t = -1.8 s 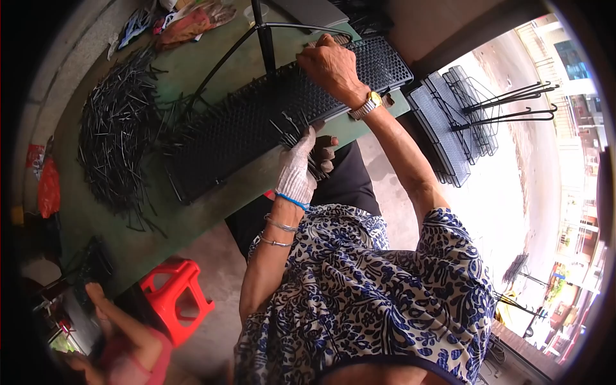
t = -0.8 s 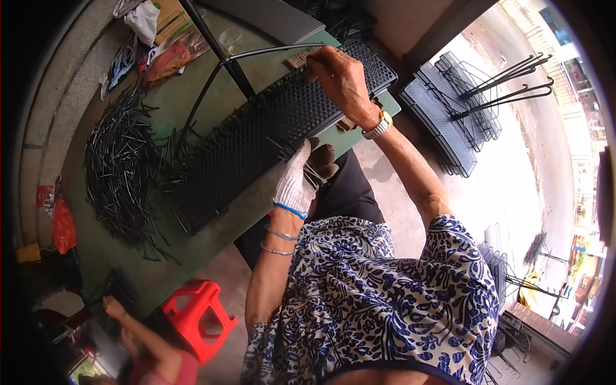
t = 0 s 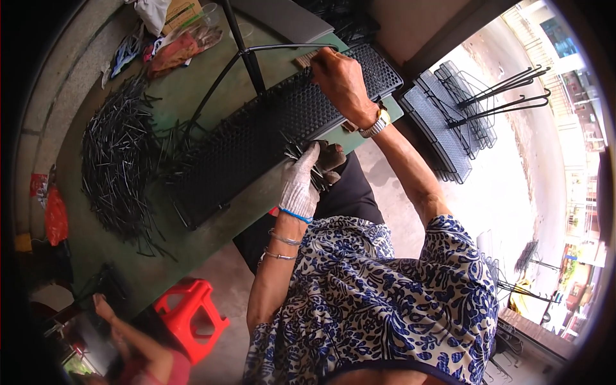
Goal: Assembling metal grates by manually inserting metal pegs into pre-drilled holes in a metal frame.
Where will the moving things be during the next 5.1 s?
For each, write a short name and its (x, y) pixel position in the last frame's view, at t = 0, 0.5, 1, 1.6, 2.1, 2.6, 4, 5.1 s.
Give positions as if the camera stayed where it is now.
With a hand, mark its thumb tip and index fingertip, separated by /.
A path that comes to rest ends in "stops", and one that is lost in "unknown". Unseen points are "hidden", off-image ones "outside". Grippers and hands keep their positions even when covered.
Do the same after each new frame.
bunch of thin black metal pegs: (308, 164) (302, 156) (312, 166) (310, 135) (326, 123) (327, 126) (322, 124) (322, 120)
left hand: (314, 141)/(325, 142) (316, 143)/(327, 144) (308, 140)/(321, 140) (320, 131)/(333, 138) (335, 123)/(347, 132) (334, 126)/(343, 138) (332, 113)/(336, 119) (334, 116)/(339, 119)
right hand: (315, 63)/(320, 63) (309, 89)/(309, 85) (343, 63)/(344, 58) (347, 47)/(349, 44) (332, 67)/(334, 61) (357, 56)/(360, 52) (339, 93)/(339, 95) (328, 67)/(331, 62)

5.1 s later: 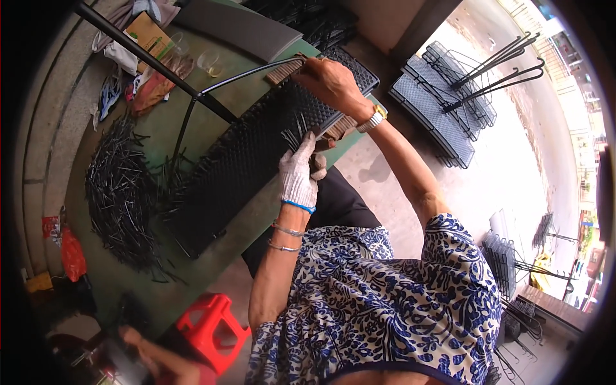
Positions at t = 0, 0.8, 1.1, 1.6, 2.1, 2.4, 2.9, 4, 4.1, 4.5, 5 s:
bunch of thin black metal pegs: (299, 138) (303, 131) (298, 130) (303, 131) (300, 132) (298, 131) (306, 132) (313, 127) (313, 124) stops
left hand: (310, 131)/(316, 133) (310, 127)/(322, 125) (306, 123)/(316, 125) (309, 124)/(320, 126) (308, 122)/(321, 121) (310, 120)/(321, 122) (310, 122)/(325, 125) (317, 117)/(331, 121) stops
right hand: (297, 80)/(301, 72) (310, 57)/(311, 56) (306, 84)/(308, 79) (320, 50)/(324, 46) (300, 62)/(302, 58) (307, 102)/(311, 100) (318, 47)/(320, 43) (331, 47)/(332, 44) (325, 51)/(327, 48) (325, 46)/(325, 43) (325, 44)/(325, 40)

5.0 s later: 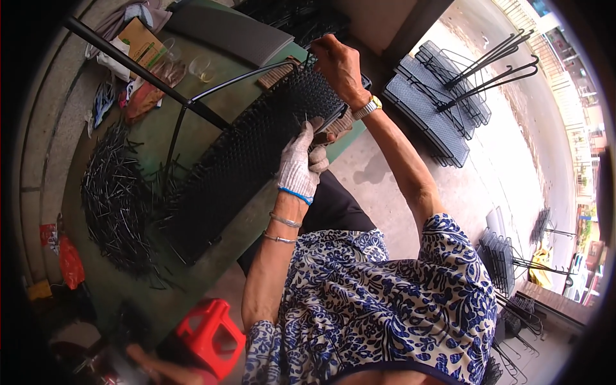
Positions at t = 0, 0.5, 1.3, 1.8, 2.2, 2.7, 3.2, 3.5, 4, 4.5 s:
bunch of thin black metal pegs: (303, 124) (301, 124) (302, 117) (302, 115) (304, 116) (305, 117) (308, 117) (311, 114) (314, 112) (316, 110)
left hand: (303, 122)/(319, 121) (306, 119)/(318, 122) (306, 116)/(318, 117) (306, 115)/(318, 117) (307, 116)/(317, 118) (313, 116)/(323, 114) (311, 113)/(321, 115) (309, 113)/(325, 117) (315, 110)/(335, 114) (315, 109)/(333, 118)
right hand: (314, 48)/(314, 44) (308, 81)/(310, 76) (318, 52)/(321, 47) (310, 76)/(312, 71) (318, 77)/(319, 80) (321, 45)/(322, 43) (312, 98)/(313, 96) (330, 54)/(333, 52) (315, 54)/(317, 51) (321, 82)/(324, 81)

